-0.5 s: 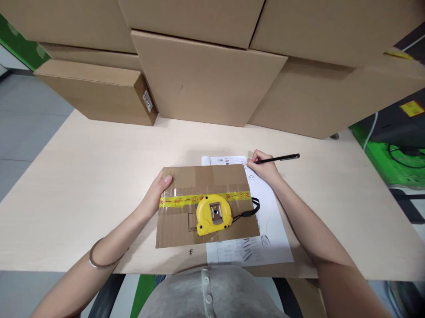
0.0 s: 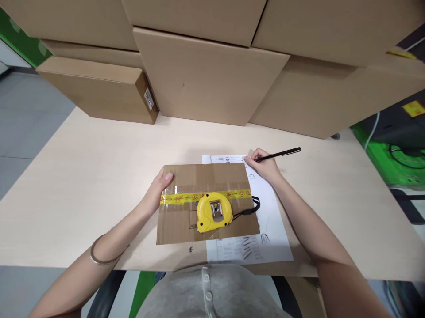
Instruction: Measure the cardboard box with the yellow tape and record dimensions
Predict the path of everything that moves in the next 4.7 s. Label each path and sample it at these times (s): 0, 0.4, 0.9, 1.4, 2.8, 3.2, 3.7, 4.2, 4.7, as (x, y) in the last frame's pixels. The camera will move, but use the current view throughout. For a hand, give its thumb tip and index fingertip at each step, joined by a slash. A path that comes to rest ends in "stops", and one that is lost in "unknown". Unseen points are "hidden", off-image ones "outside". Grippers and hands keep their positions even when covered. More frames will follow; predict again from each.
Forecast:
yellow tape measure: (214, 212) (214, 212) (214, 212) (211, 214) (268, 190) (274, 193) (198, 192) (255, 252) (242, 206)
black pen: (278, 155) (264, 142) (236, 158) stops
right hand: (245, 159)/(254, 162) (248, 155)/(257, 165) (243, 167)/(246, 169) (212, 228)/(205, 200) (262, 201)/(258, 183) (269, 204)/(268, 187) (197, 200)/(187, 190) (252, 250)/(245, 252) (251, 207)/(234, 208)

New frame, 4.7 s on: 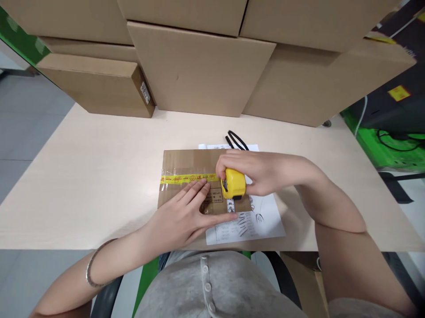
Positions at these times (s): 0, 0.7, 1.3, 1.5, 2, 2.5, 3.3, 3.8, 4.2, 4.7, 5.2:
small cardboard box with yellow tape: (203, 181) (203, 181) (203, 181) (203, 181) (211, 171) (212, 172) (216, 168) (216, 169) (217, 174) (216, 188) (210, 189)
yellow tape measure: (234, 183) (224, 132) (237, 204) (259, 151) (302, 175) (255, 153) (290, 151) (290, 153) (208, 160) (219, 180) (219, 177)
left hand: (210, 221)/(233, 212) (210, 220)/(233, 211) (204, 217)/(241, 224) (177, 215)/(181, 189) (144, 169)/(163, 149) (160, 171)/(171, 149) (168, 165)/(171, 154) (169, 164)/(170, 154) (157, 183)/(172, 155) (169, 163)/(181, 156) (177, 160)/(186, 165)
right hand: (242, 184)/(226, 184) (229, 137)/(217, 131) (238, 204)/(227, 199) (251, 164)/(246, 155) (288, 185)/(288, 174) (247, 174)/(246, 138) (285, 164)/(277, 146) (288, 165)/(280, 145) (211, 173)/(198, 151) (211, 188)/(208, 165) (249, 160)/(251, 142)

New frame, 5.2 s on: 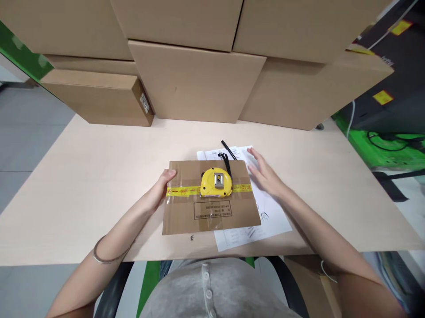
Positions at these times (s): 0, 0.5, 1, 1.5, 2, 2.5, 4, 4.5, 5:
black pen: (228, 150) (228, 150) (235, 145) (270, 153) (265, 147) (263, 148) (261, 149) (263, 134) (231, 152)
right hand: (248, 165)/(248, 147) (241, 171)/(245, 159) (239, 153)/(243, 161) (239, 153)/(249, 154) (237, 148)/(246, 150) (239, 150)/(246, 151) (239, 150)/(245, 151) (243, 143)/(251, 151) (238, 154)/(244, 160)

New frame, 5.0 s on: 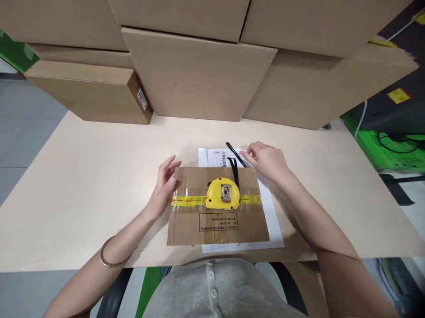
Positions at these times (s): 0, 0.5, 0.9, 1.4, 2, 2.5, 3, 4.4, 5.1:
yellow tape measure: (223, 194) (226, 203) (181, 196) (261, 192) (284, 197) (184, 206) (264, 245) (242, 150) (243, 150)
left hand: (174, 176)/(176, 159) (163, 184)/(187, 181) (154, 177)/(180, 165) (176, 195)/(187, 183) (175, 194)/(186, 182) (155, 185)/(183, 173) (231, 262)/(234, 228) (227, 246)/(259, 238) (222, 244)/(256, 238)
right hand: (241, 156)/(248, 162) (217, 224)/(217, 191) (174, 212)/(161, 191) (254, 204)/(246, 189) (272, 208)/(265, 190) (189, 209)/(166, 204) (270, 246)/(257, 255) (249, 158)/(239, 152) (248, 159)/(238, 153)

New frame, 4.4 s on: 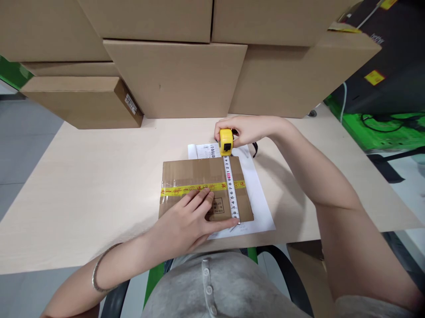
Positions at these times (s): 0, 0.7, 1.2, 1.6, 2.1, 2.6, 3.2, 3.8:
small cardboard box with yellow tape: (205, 190) (205, 190) (205, 190) (205, 190) (205, 187) (203, 178) stops
yellow tape measure: (226, 141) (226, 141) (232, 183) (253, 184) (280, 172) (286, 193) (157, 168) (255, 161)
left hand: (215, 229)/(241, 218) (211, 229)/(239, 218) (211, 228)/(241, 218) (175, 218)/(174, 186) (142, 166)/(168, 157) (156, 177)/(159, 157) (131, 168)/(157, 163) (150, 179)/(158, 166)
right hand: (231, 148)/(221, 143) (230, 148)/(220, 144) (243, 179)/(232, 184) (253, 201)/(255, 186) (266, 174)/(267, 168) (273, 205)/(278, 189) (159, 180)/(165, 168) (249, 175)/(252, 163)

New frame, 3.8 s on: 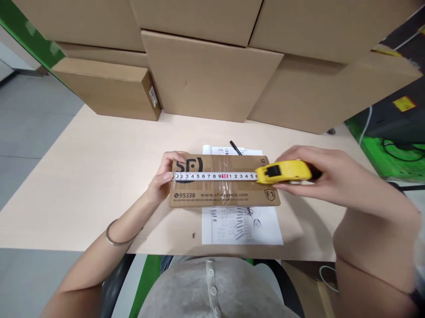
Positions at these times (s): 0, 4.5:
yellow tape measure: (284, 172) (218, 206)
black pen: (236, 148) (273, 147)
right hand: (276, 186)/(279, 174) (242, 148)/(253, 148)

